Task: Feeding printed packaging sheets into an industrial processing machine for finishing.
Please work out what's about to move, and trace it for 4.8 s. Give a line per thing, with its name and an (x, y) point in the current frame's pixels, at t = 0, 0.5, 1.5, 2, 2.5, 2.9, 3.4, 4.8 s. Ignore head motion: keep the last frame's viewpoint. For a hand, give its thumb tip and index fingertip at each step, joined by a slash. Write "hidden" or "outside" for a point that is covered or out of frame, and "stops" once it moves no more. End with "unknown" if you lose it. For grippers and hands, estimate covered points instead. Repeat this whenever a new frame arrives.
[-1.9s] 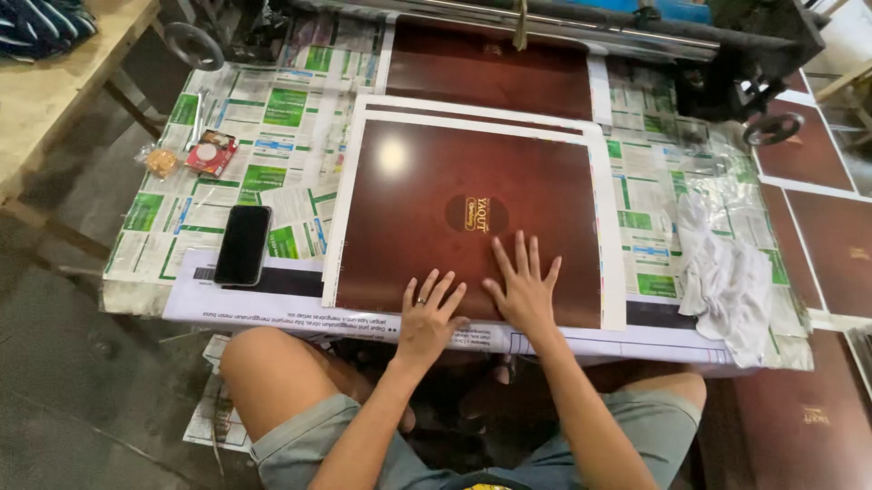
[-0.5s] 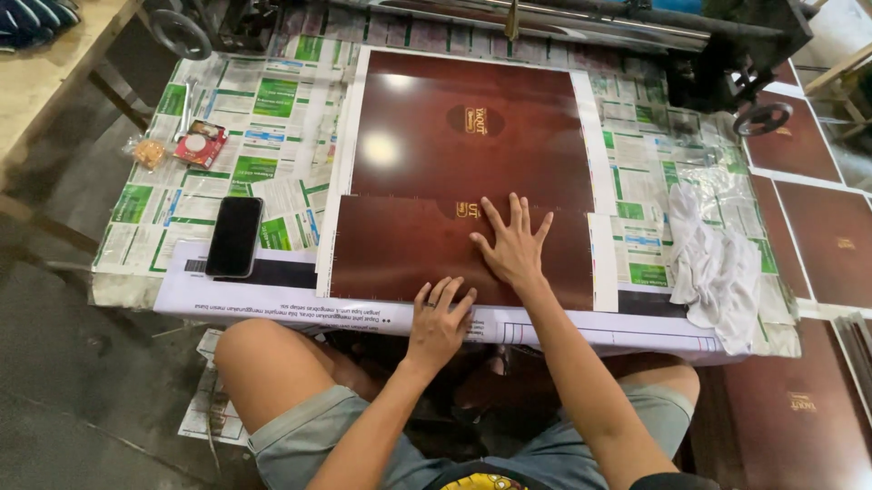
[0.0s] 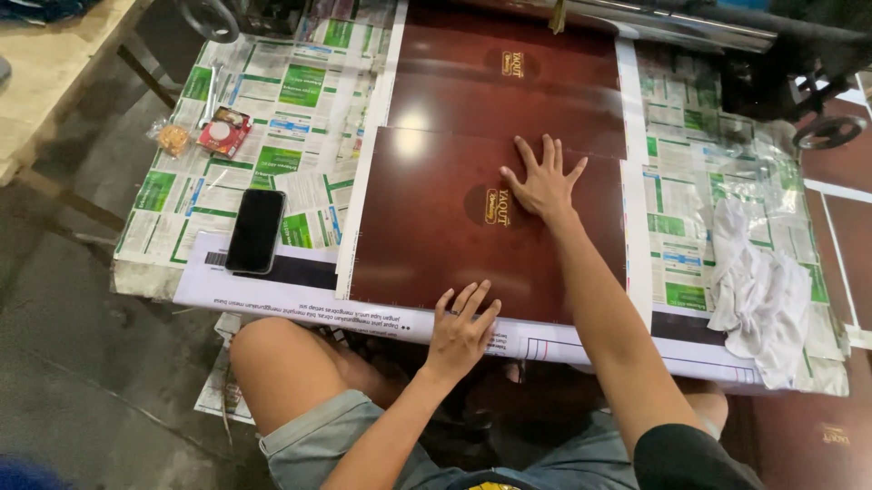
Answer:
white cloth: (758, 293) (758, 293) (758, 293) (758, 293) (758, 293) (758, 293) (750, 256) (545, 158)
maroon printed packaging sheet: (510, 68) (539, 48) (539, 48) hidden hidden hidden hidden hidden
maroon printed packaging sheet: (493, 215) (493, 215) (518, 164) (524, 96) (521, 66) (523, 71) (523, 71) hidden
left hand: (494, 322)/(497, 304) (481, 324)/(483, 292) (492, 328)/(488, 293) (489, 321)/(489, 296) (486, 316)/(484, 289) (485, 319)/(484, 290) (430, 259)/(409, 230) (416, 271)/(390, 224)
right hand: (502, 169)/(521, 137) (489, 222)/(509, 181) (495, 279)/(511, 239) (515, 194)/(526, 159) (516, 157)/(527, 125) (524, 224)/(526, 189) (725, 256)/(733, 265) (508, 152)/(528, 129)

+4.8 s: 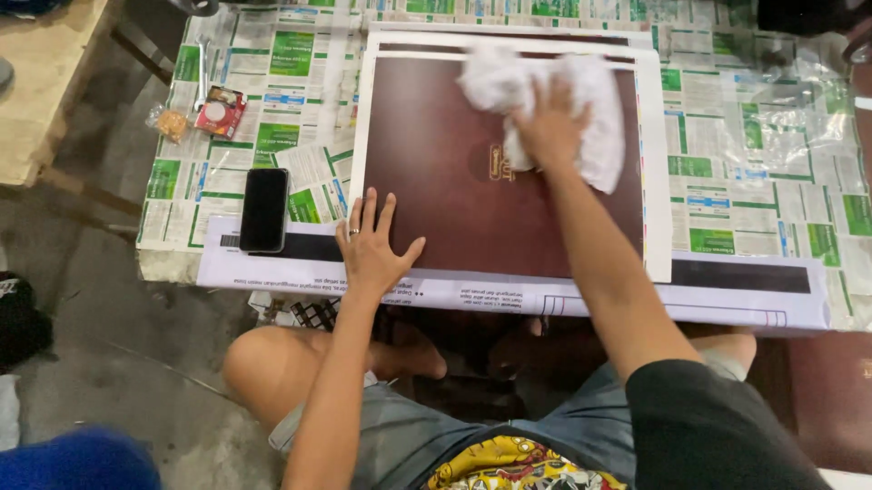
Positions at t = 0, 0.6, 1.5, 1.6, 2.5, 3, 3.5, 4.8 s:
white cloth: (552, 109) (512, 205) (620, 256) (691, 263) (770, 278) stops
maroon printed packaging sheet: (501, 163) (501, 163) (501, 163) (501, 163) (517, 151) (538, 152) (548, 116) (538, 28)
left hand: (420, 242)/(389, 195) (399, 222)/(377, 189) (408, 245)/(377, 201) (418, 255)/(385, 206) (440, 282)/(437, 267) (485, 308)/(490, 294) (509, 303)/(493, 257) (468, 268)/(453, 234)
right hand: (513, 105)/(535, 76) (466, 221)/(480, 179) (575, 251)/(604, 214) (650, 249)/(692, 229) (561, 258)/(556, 229) (622, 251)/(596, 229) (533, 259)/(555, 211) (526, 158)/(546, 113)

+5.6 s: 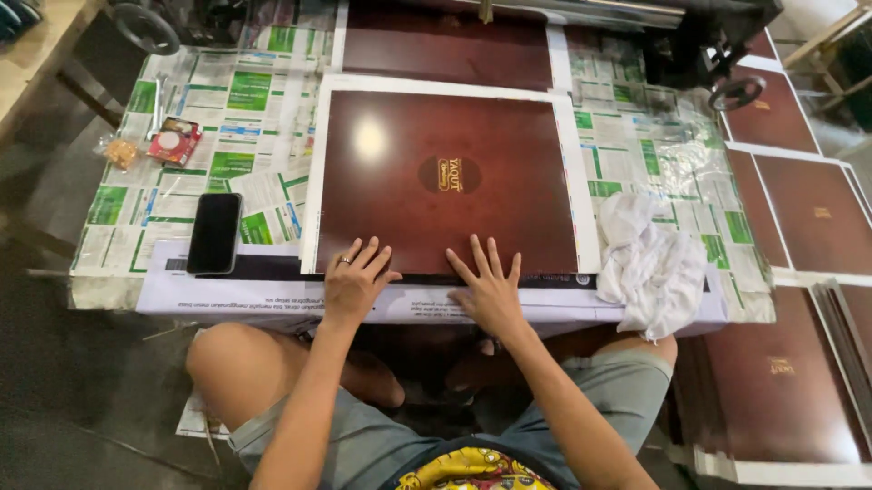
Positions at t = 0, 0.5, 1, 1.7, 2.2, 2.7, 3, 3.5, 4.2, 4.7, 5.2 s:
maroon printed packaging sheet: (448, 176) (467, 159) (445, 134) (447, 66) (451, 46) (461, 25) (468, 25) (468, 25) hidden hidden hidden
maroon printed packaging sheet: hidden (449, 182) (449, 182) (449, 182) (449, 182) (449, 182) (449, 182) (463, 158) (449, 122) (450, 65) (446, 38)
left hand: (398, 278)/(385, 250) (414, 274)/(418, 259) (435, 288)/(423, 258) (434, 284)/(422, 270) (426, 280)/(427, 260) (427, 279)/(427, 258) (429, 278)/(428, 258) (456, 294)/(462, 275) (462, 299)/(455, 266) stops
right hand: (447, 294)/(450, 247) (494, 239)/(482, 221) (449, 255)/(463, 215) (463, 177)/(478, 139) (459, 159)/(476, 122) (454, 155)/(473, 119) (454, 286)/(462, 241) (488, 248)/(478, 225) (451, 241)/(461, 202) (449, 176)/(462, 137) (444, 139)/(457, 105)

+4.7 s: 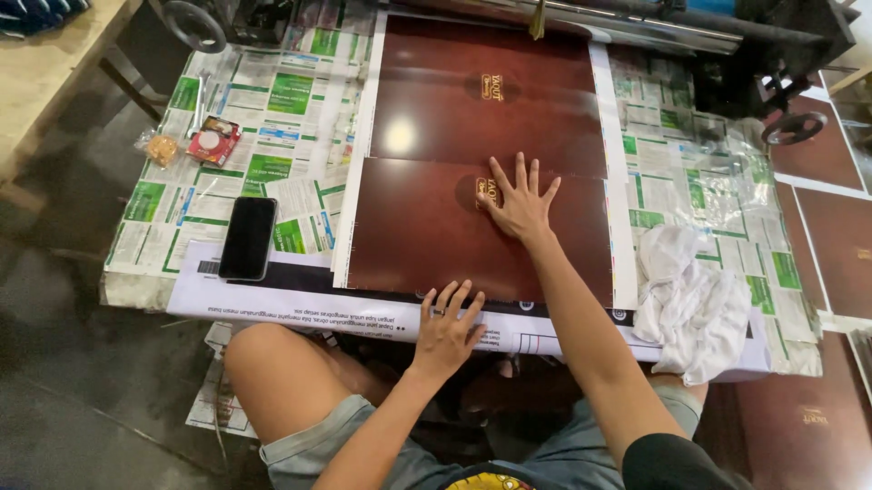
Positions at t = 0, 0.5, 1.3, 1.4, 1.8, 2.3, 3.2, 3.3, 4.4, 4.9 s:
maroon printed packaging sheet: (490, 90) (487, 62) (512, 48) (512, 48) (512, 48) hidden hidden hidden hidden hidden
maroon printed packaging sheet: (481, 222) (481, 222) (481, 222) (495, 198) (493, 173) (500, 113) (498, 51) (505, 41) (505, 41) hidden
maroon printed packaging sheet: hidden hidden hidden (483, 292) (483, 292) (483, 292) (483, 292) (483, 292) (496, 171) (498, 135)
left hand: (484, 326)/(480, 295) (480, 322)/(477, 292) (459, 298)/(458, 280) (449, 296)/(461, 280) (477, 318)/(477, 292) (473, 316)/(476, 295) (475, 307)/(472, 281) (476, 307)/(471, 279) (475, 321)/(478, 291) (476, 318)/(480, 293)
right hand: (477, 196)/(493, 159) (474, 159)/(489, 126) (507, 301)/(499, 276) (511, 288)/(504, 269) (477, 296)/(491, 256) (487, 217)/(503, 178) (478, 167)/(496, 132) (474, 180)/(492, 145) (482, 293)/(493, 257) (482, 251)/(498, 212)

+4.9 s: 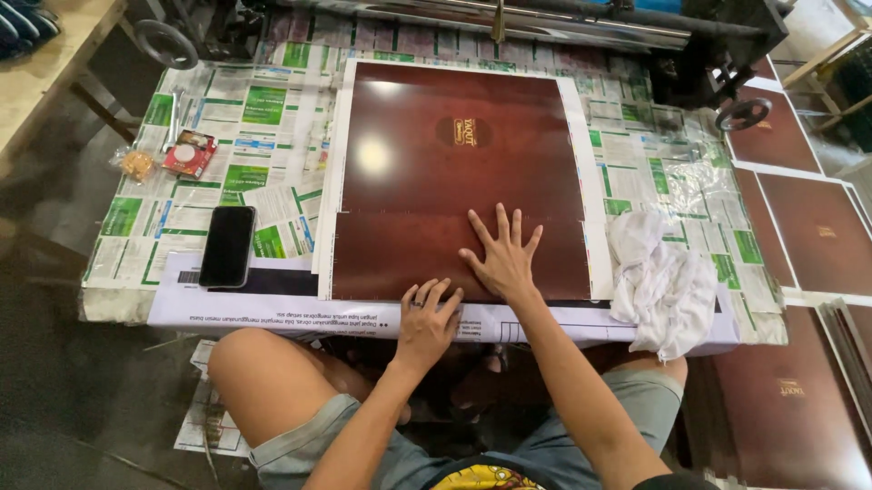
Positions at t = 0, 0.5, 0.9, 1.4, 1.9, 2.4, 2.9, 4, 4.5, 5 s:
maroon printed packaging sheet: (463, 135) (458, 86) (465, 60) (481, 54) (481, 54) hidden hidden hidden hidden hidden
maroon printed packaging sheet: (456, 256) (456, 256) (456, 256) (456, 256) (472, 184) (470, 136) (462, 90) (468, 61) (468, 61) hidden
left hand: (458, 316)/(460, 291) (460, 313)/(462, 294) (458, 310)/(460, 292) (455, 311)/(451, 275) (461, 324)/(461, 294) (459, 322)/(460, 297) (461, 319)/(460, 293) (456, 305)/(452, 276) (454, 304)/(449, 281) (451, 311)/(460, 296)
right hand: (460, 251)/(473, 212) (461, 193)/(473, 158) (460, 165)/(477, 131) (472, 318)/(479, 275) (475, 293)/(474, 260) (463, 242)/(475, 205) (463, 190)/(476, 156) (466, 311)/(464, 270) (477, 299)/(466, 274) (492, 310)/(477, 272)

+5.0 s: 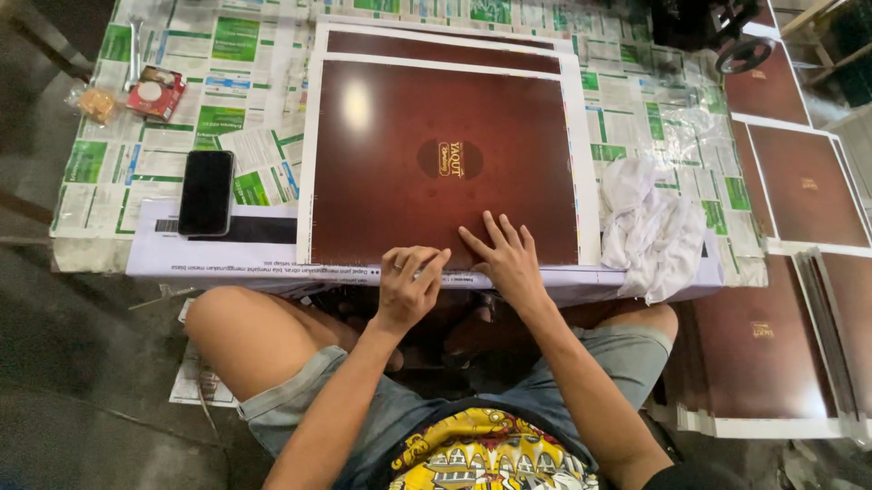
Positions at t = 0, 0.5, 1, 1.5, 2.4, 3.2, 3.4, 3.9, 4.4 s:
maroon printed packaging sheet: (450, 161) (456, 150) (450, 136) (437, 91) (440, 7) outside outside hidden hidden
maroon printed packaging sheet: hidden hidden (426, 226) (426, 226) (426, 226) (426, 226) (447, 156) (455, 121) (452, 66)
left hand: (435, 264)/(443, 249) (461, 298)/(474, 275) (463, 278)/(462, 246) (461, 282)/(457, 251) (433, 255)/(447, 235) (433, 251)/(444, 239) (440, 265)/(447, 249) (452, 280)/(442, 245) (460, 278)/(439, 233)
right hand: (476, 265)/(461, 226) (488, 247)/(477, 216) (484, 215)/(474, 191) (447, 207)/(458, 167) (449, 107)/(468, 73) (472, 252)/(459, 216) (475, 257)/(458, 232) (495, 234)/(477, 204) (446, 191)/(459, 152)

